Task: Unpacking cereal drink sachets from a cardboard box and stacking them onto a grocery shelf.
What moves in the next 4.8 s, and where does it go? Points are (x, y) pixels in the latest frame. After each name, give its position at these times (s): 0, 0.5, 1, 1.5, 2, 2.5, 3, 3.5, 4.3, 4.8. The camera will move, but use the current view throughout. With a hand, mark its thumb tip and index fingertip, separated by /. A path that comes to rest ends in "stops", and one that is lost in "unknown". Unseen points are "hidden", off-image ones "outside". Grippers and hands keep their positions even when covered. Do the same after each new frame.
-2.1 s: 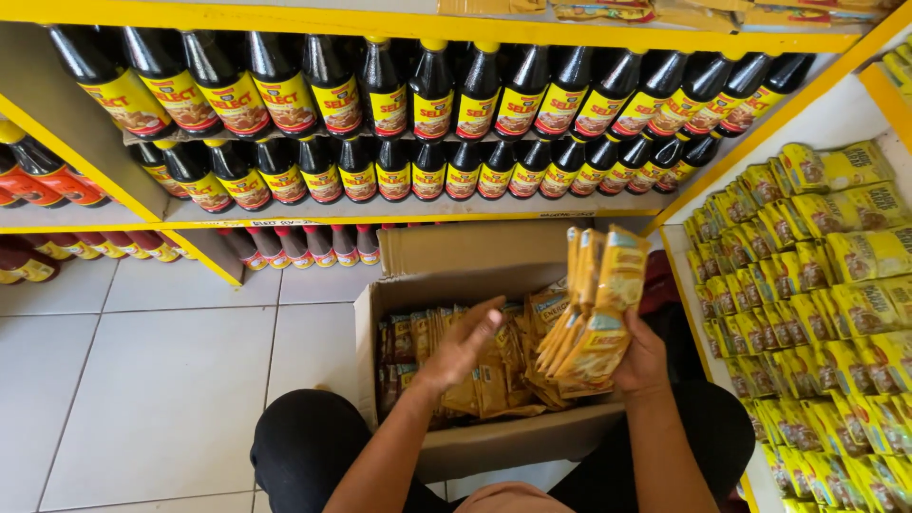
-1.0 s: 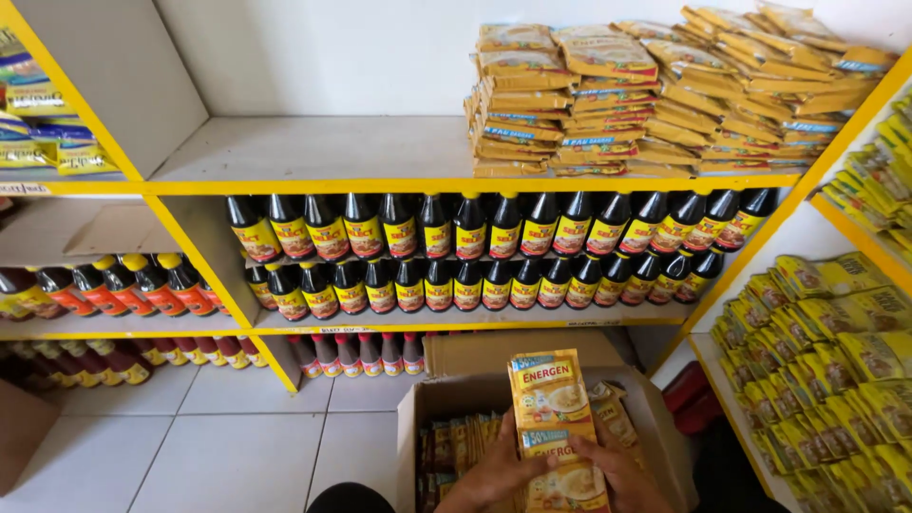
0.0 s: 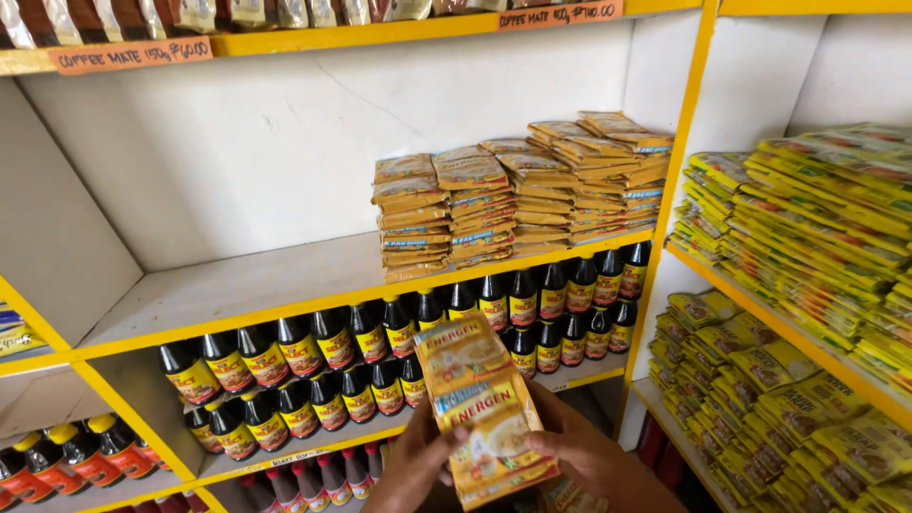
bundle of yellow Energen sachets: (483, 406) (500, 256) (554, 140) (562, 151) (563, 147) (564, 145) (557, 143) (553, 163) stops
left hand: (466, 433)/(452, 391) (488, 266)/(479, 253) (547, 125)/(530, 138) (545, 131)/(517, 129) (568, 185)/(551, 136) (563, 182)/(546, 141) (553, 202)/(541, 145) (477, 444)/(478, 407) outside outside
right hand: (534, 441)/(507, 382) (567, 298)/(533, 242) (598, 152)/(593, 142) (584, 167)/(588, 135) (592, 163)/(599, 136) (541, 222)/(581, 156) (547, 235)/(574, 172) (543, 496)/(537, 466) outside outside/(573, 484)

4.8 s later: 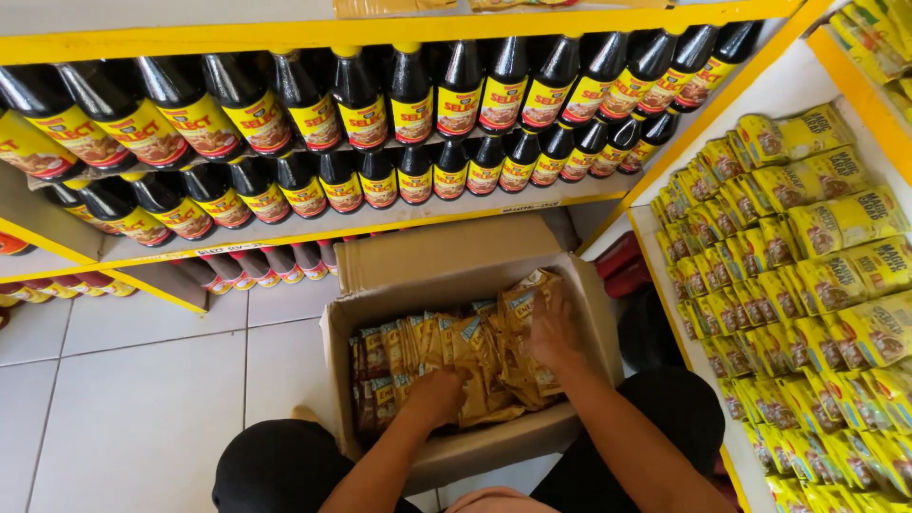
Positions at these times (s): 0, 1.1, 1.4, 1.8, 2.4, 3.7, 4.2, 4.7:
bundle of yellow Energen sachets: (527, 311) (531, 338) (532, 343) (514, 345) (462, 346) (478, 314) (477, 328) (490, 301)
left hand: (462, 396)/(468, 375) (456, 387)/(464, 377) (451, 382)/(462, 370) (472, 346)/(467, 325) (427, 305)/(435, 304) (466, 334)/(450, 306) (461, 327)/(458, 310) (454, 301)/(459, 282)
right hand: (524, 330)/(540, 288) (532, 299)/(543, 271) (521, 301)/(527, 291) (519, 310)/(529, 304) (519, 291)/(508, 278) (498, 305)/(486, 296) (490, 319)/(480, 301) (511, 294)/(491, 282)

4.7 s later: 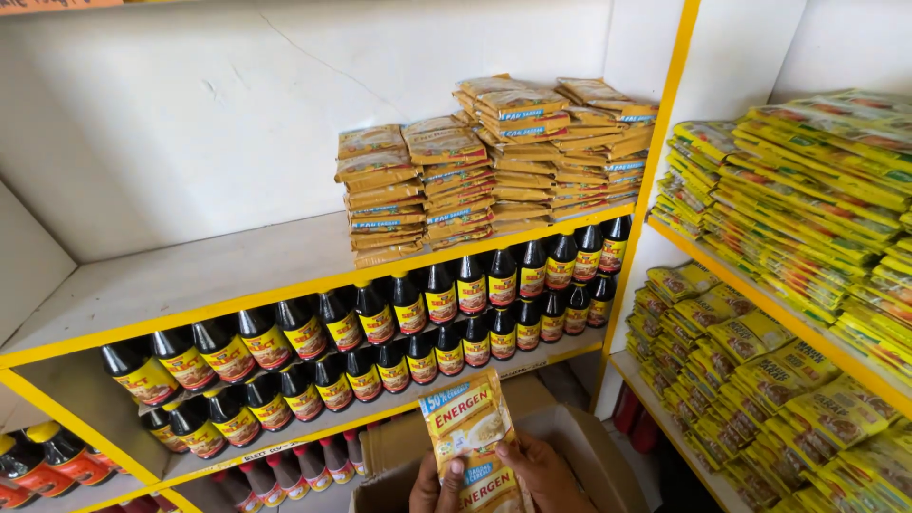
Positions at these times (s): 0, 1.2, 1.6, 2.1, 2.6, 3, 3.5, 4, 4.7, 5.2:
bundle of yellow Energen sachets: (477, 449) (615, 146) (591, 135) (584, 111) (597, 100) (578, 100) (573, 107) hidden hidden hidden
left hand: (458, 462)/(461, 446) (573, 247)/(604, 186) (577, 200)/(597, 172) (579, 164)/(592, 138) (586, 128)/(581, 125) (575, 140)/(567, 129) (543, 290)/(551, 268) (446, 511)/(451, 496) outside outside
right hand: (500, 446)/(485, 439) (637, 127)/(619, 128) (609, 107)/(595, 116) (588, 95)/(612, 102) (619, 142)/(615, 108) (597, 136)/(587, 114) (579, 180)/(581, 124) (522, 383)/(518, 357) outside/(548, 512) outside

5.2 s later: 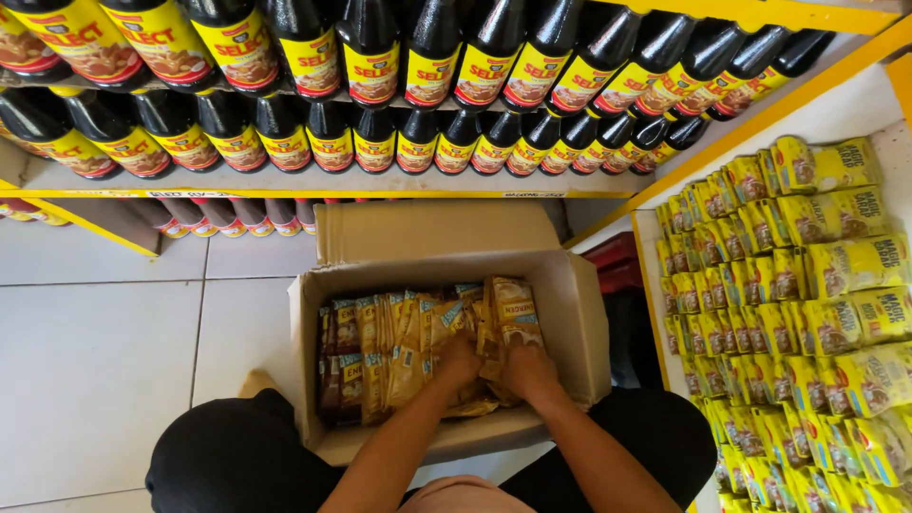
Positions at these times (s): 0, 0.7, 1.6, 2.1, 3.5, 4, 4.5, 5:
bundle of yellow Energen sachets: (513, 325) (497, 324) (464, 345) (447, 361) (488, 319) (483, 303) (528, 264) hidden
left hand: (484, 356)/(476, 341) (477, 334)/(484, 341) (443, 337)/(454, 333) (462, 331)/(468, 327) (470, 336)/(451, 310) (459, 305)/(460, 293) (454, 273)/(474, 232) unknown
right hand: (499, 359)/(516, 342) (477, 358)/(482, 329) (486, 365)/(486, 322) (452, 355)/(455, 346) (510, 303)/(493, 292) (517, 321)/(494, 286) (593, 313)/(536, 236) unknown

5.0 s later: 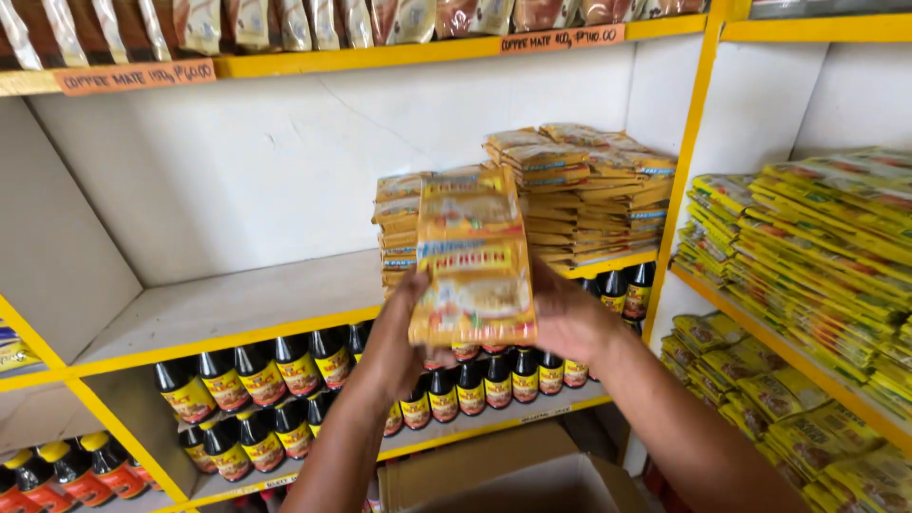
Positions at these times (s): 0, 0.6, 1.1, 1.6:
bundle of yellow Energen sachets: (472, 256) (473, 193) (464, 181) (471, 181)
left hand: (423, 274)/(447, 264) (438, 185)/(458, 205) (454, 202)/(427, 189) (450, 209)/(442, 179)
right hand: (531, 306)/(479, 247) (524, 207)/(517, 201) (499, 203)/(504, 175) (500, 202)/(504, 184)

